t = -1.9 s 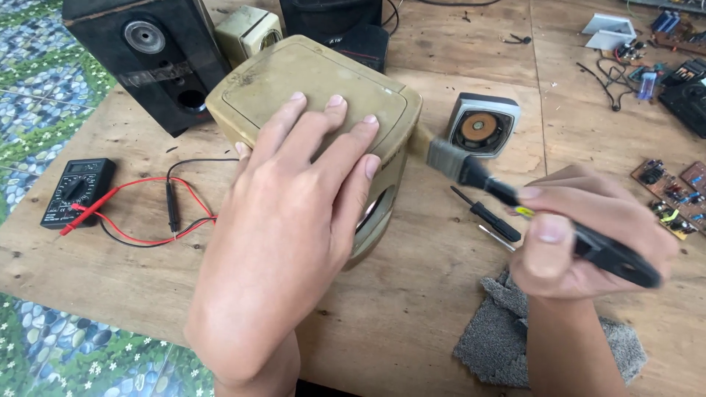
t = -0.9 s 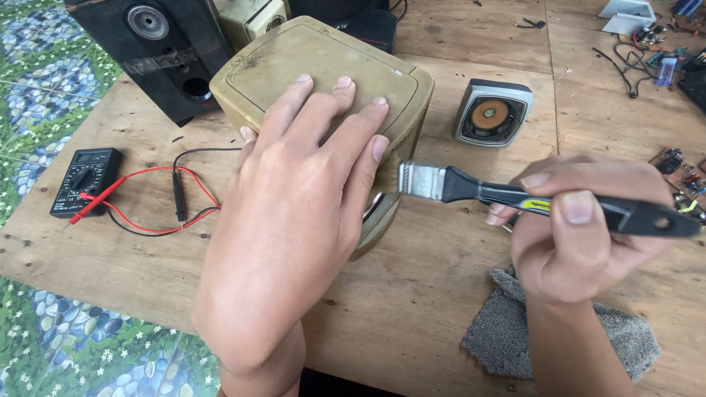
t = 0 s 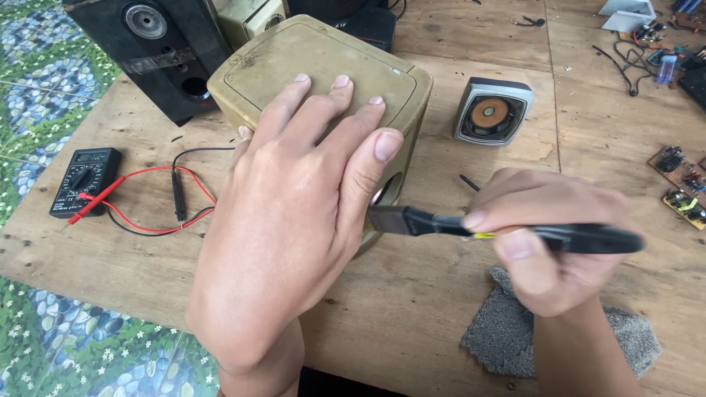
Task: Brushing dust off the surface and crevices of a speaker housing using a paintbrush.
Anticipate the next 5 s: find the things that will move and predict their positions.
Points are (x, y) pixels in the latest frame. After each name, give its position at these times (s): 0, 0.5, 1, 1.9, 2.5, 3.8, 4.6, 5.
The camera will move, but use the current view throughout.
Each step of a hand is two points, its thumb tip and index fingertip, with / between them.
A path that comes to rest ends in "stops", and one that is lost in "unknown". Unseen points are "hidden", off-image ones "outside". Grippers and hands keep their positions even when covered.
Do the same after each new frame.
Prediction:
black-handled paintbrush: (477, 228) (428, 233) (412, 223) (405, 233) (417, 216) (450, 180) (491, 181) (510, 183)
left hand: (387, 144)/(386, 107) (384, 144)/(384, 106) (379, 142)/(382, 104) (379, 143)/(380, 104) (379, 145)/(380, 105) (379, 145)/(380, 104) (372, 138)/(383, 106) (370, 137)/(382, 111)
right hand: (492, 226)/(463, 226) (425, 227)/(415, 232) (399, 230)/(390, 227) (389, 238)/(388, 240) (403, 225)/(399, 227) (443, 173)/(440, 179) (475, 166)/(466, 172) (499, 168)/(484, 170)

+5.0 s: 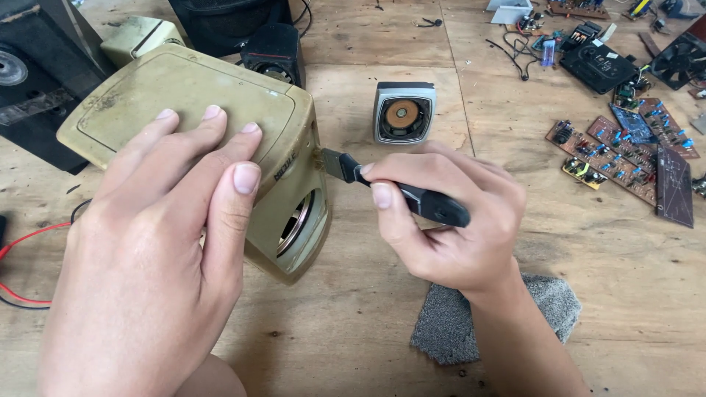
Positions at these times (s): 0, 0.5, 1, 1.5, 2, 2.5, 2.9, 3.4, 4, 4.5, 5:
black-handled paintbrush: (395, 189) (386, 181) (396, 195) (395, 208) (392, 187) (396, 188) (432, 179) (399, 170) (400, 185) (406, 186) (390, 202)
left hand: (239, 167)/(257, 137) (243, 166)/(258, 132) (249, 167)/(258, 128) (250, 171)/(258, 129) (251, 173)/(259, 130) (254, 174)/(258, 130) stops
right hand: (380, 176)/(371, 179) (395, 176)/(385, 176) (413, 196)/(401, 185) (416, 204)/(399, 193) (408, 176)/(394, 180) (416, 170)/(397, 173) (453, 162)/(439, 160) (418, 148)/(404, 154) (421, 165)/(400, 165) (430, 164)/(411, 165) (396, 190)/(377, 189)

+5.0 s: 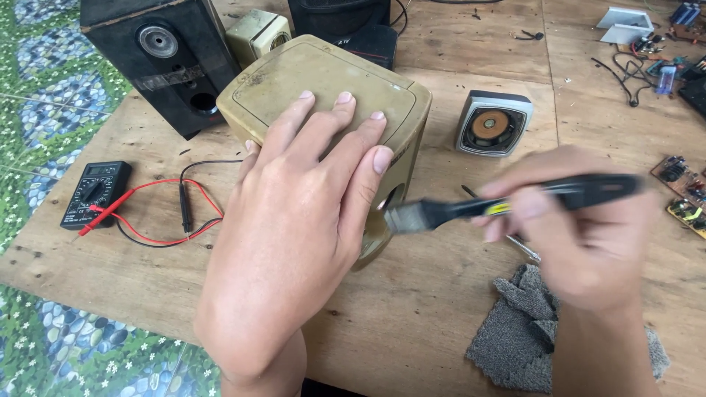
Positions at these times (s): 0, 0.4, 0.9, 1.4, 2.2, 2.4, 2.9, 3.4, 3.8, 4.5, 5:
black-handled paintbrush: (494, 206) (436, 235) (463, 218) (498, 208) (495, 199) (500, 201) (511, 213) (526, 198) (523, 208) (516, 199) (505, 206)
left hand: (382, 160)/(381, 123) (382, 160)/(381, 123) (380, 161)/(382, 123) (380, 161)/(381, 123) (381, 162)/(382, 124) (378, 162)/(381, 124) (379, 159)/(382, 123) (380, 160)/(380, 123) (378, 159)/(382, 120) (376, 177)/(386, 126) (374, 180)/(382, 128)
right hand: (506, 195)/(481, 192) (443, 224)/(430, 224) (481, 208)/(468, 202) (515, 205)/(499, 197) (515, 190)/(501, 190) (523, 191)/(506, 184) (542, 216)/(521, 199) (546, 201)/(532, 188) (552, 193)/(534, 189) (533, 195)/(516, 197) (523, 203)/(503, 197)

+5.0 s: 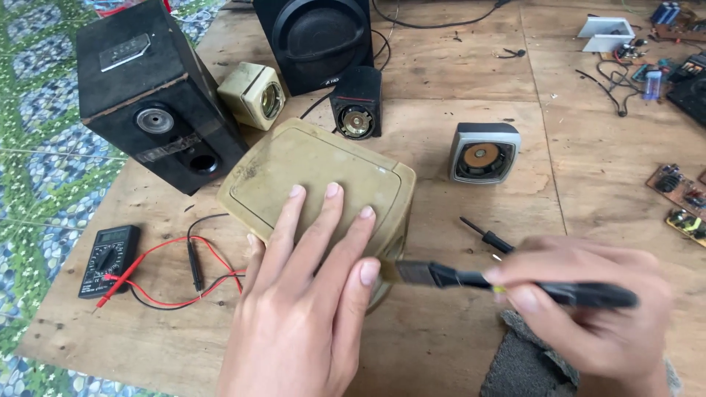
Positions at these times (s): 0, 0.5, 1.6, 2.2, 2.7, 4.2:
black-handled paintbrush: (494, 282) (489, 260) (535, 248) (507, 253) (518, 245) (475, 238)
left hand: (369, 271)/(372, 216) (376, 257)/(377, 219) (387, 266)/(376, 217) stops
right hand: (510, 281)/(492, 271) (504, 246)/(490, 246) (553, 245)/(538, 239) (519, 247)/(501, 248) (539, 235)/(519, 238) (464, 240)/(471, 231)

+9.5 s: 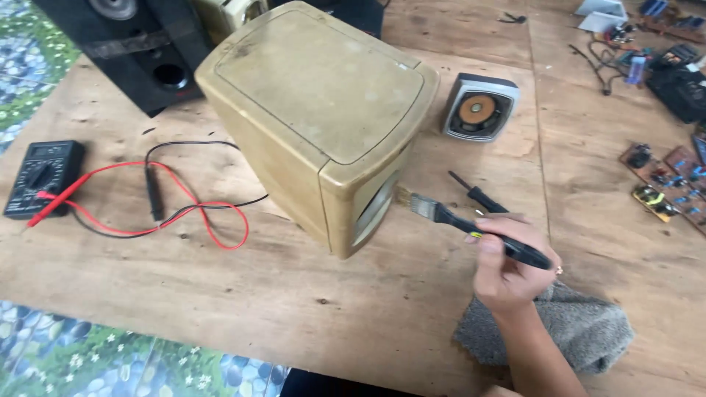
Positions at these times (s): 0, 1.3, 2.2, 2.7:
black-handled paintbrush: (472, 229) (453, 223) (453, 218) (442, 223)
left hand: (565, 396)/outside (383, 167)/(377, 122) (385, 171)/(371, 126) (391, 170)/(376, 123)
right hand: (485, 234)/(481, 230) (460, 229)/(459, 222) (466, 217)/(456, 212) (452, 224)/(442, 218)

